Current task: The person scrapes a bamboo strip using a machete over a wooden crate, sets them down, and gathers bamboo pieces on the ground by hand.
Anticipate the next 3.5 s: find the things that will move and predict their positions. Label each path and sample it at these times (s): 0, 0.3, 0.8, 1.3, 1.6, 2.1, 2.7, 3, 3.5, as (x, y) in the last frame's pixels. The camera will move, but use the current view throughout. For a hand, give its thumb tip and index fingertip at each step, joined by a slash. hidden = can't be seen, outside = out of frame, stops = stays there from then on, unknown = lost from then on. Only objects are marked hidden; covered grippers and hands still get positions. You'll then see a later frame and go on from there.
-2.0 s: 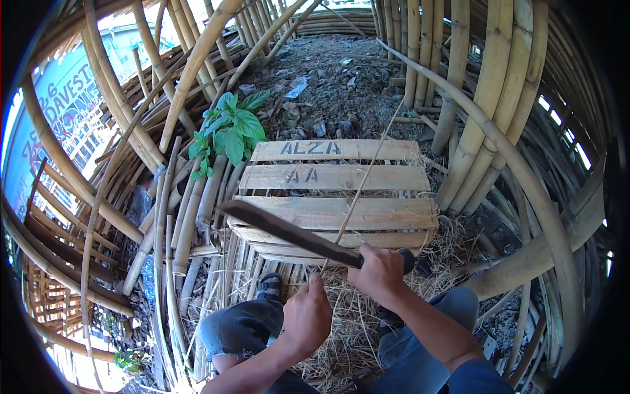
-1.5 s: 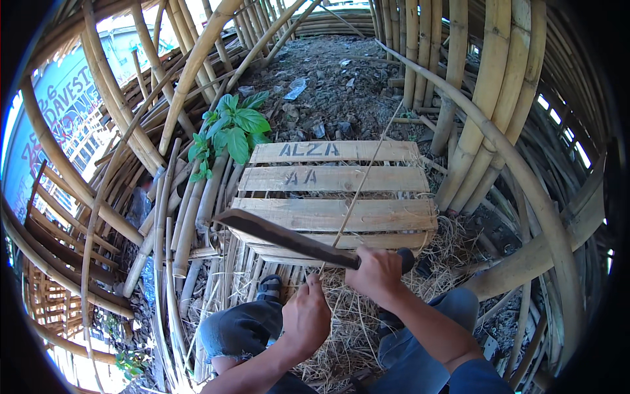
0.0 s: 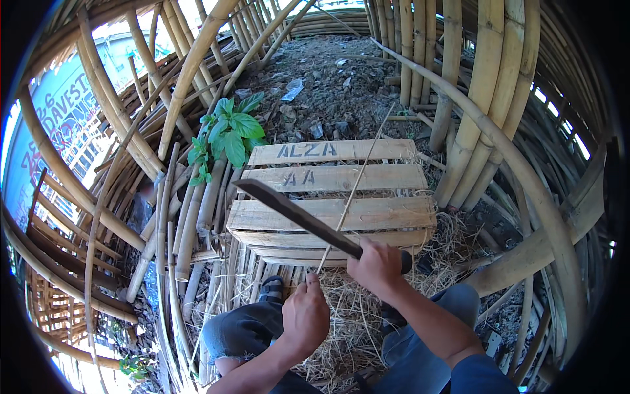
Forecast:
machete with dark blade: (317, 228) (310, 236) (309, 231) (307, 226) (302, 246) (300, 242) (306, 241) (306, 237) (309, 232)

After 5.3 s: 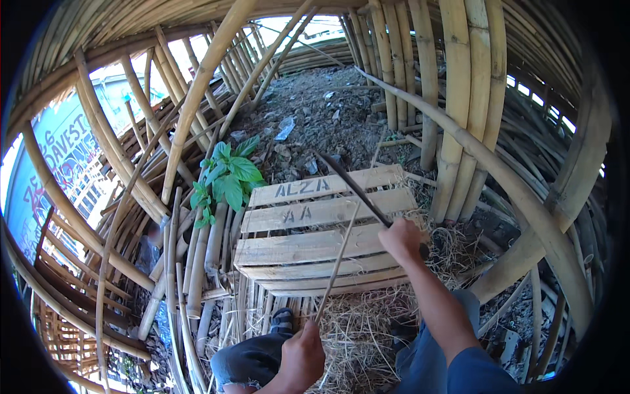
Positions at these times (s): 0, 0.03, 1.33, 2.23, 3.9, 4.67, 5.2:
machete with dark blade: (366, 201) (373, 199) (330, 231) (351, 210) (382, 215) (380, 211) (384, 216)
thin bamboo strip: (345, 242) (348, 244) (303, 259) (305, 262) (241, 364) (254, 370) hidden
left hand: (317, 336)/(317, 328) (314, 341)/(315, 335) outside outside outside outside outside
right hand: (382, 235)/(389, 233) (389, 229)/(395, 229) (361, 251)/(367, 246) (375, 236)/(379, 232) (382, 231)/(387, 241) (385, 231)/(392, 239) (392, 233)/(397, 242)

